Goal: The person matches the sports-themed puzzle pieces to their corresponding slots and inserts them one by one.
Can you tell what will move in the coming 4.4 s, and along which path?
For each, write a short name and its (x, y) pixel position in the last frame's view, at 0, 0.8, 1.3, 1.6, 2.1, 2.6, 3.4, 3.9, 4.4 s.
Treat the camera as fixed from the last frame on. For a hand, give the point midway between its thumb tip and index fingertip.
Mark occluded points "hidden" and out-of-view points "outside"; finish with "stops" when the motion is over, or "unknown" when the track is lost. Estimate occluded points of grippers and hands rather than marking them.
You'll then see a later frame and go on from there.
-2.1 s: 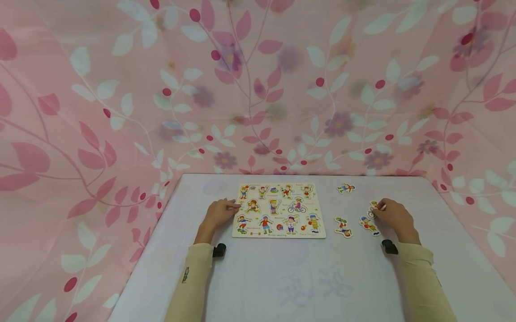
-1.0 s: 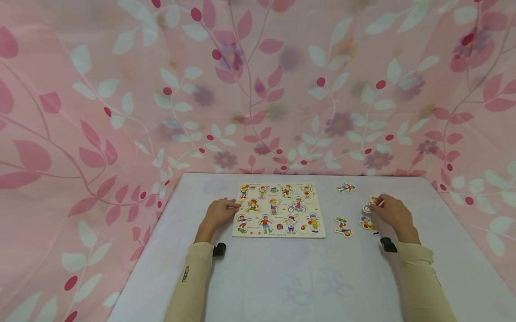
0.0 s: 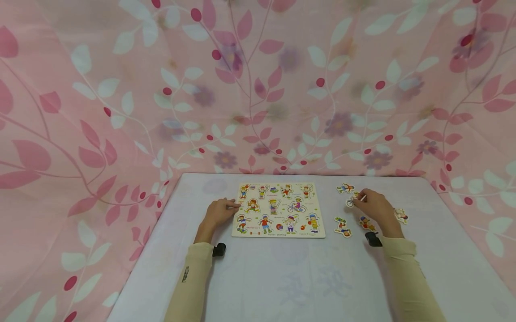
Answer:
bicycle rider puzzle piece: (355, 200) (341, 196) (333, 197) (328, 198) (319, 200) (313, 200) (303, 203) (298, 204) (297, 206)
right hand: (355, 203) (340, 198) (333, 198) (327, 200) (319, 201) (313, 201) (303, 202) (298, 204) (297, 206)

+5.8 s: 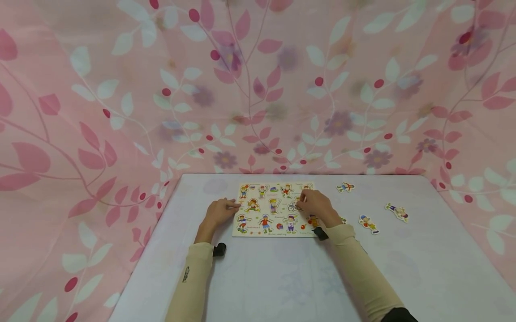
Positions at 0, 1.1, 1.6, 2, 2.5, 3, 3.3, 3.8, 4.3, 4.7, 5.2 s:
right hand: (298, 205) (303, 202) (307, 203) (307, 206) (311, 208) (319, 211) (325, 214) (336, 220) (342, 227) stops

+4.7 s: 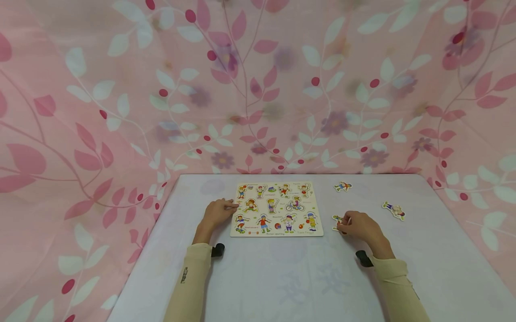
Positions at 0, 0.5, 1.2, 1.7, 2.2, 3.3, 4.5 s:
skateboarder puzzle piece: (340, 225) (341, 225) (342, 225) (342, 225) (339, 226) (338, 225) (313, 212)
right hand: (341, 229) (340, 229) (339, 228) (346, 232) (343, 229) (340, 228) (314, 212)

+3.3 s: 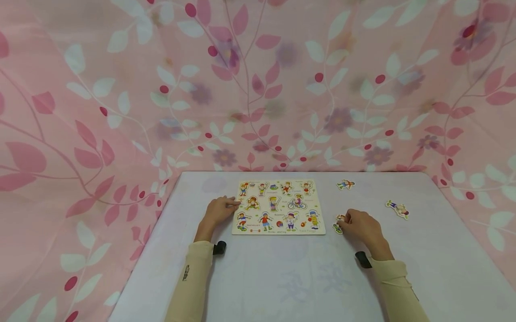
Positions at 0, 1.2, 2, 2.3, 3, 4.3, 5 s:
skateboarder puzzle piece: (340, 224) (315, 211) (273, 208) (258, 211) (244, 218) (242, 222) (241, 222)
right hand: (343, 227) (316, 210) (271, 207) (257, 209) (244, 216) (242, 222) (247, 216)

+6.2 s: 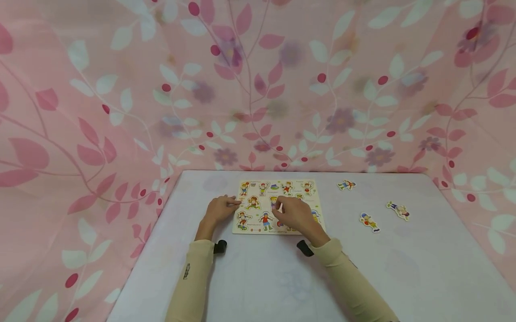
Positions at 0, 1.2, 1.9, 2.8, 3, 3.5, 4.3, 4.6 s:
right hand: (273, 212) (301, 207) (322, 199) (336, 189) (340, 186) (347, 184) stops

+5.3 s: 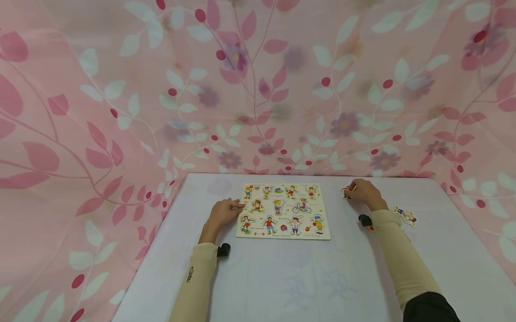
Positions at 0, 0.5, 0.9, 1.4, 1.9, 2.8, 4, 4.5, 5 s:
red-shirted roller skater puzzle piece: (348, 191) (347, 191) (343, 188) (334, 188) (322, 192) (295, 203) (271, 221) stops
right hand: (348, 193) (347, 193) (343, 190) (332, 191) (320, 195) (295, 206) (269, 223) stops

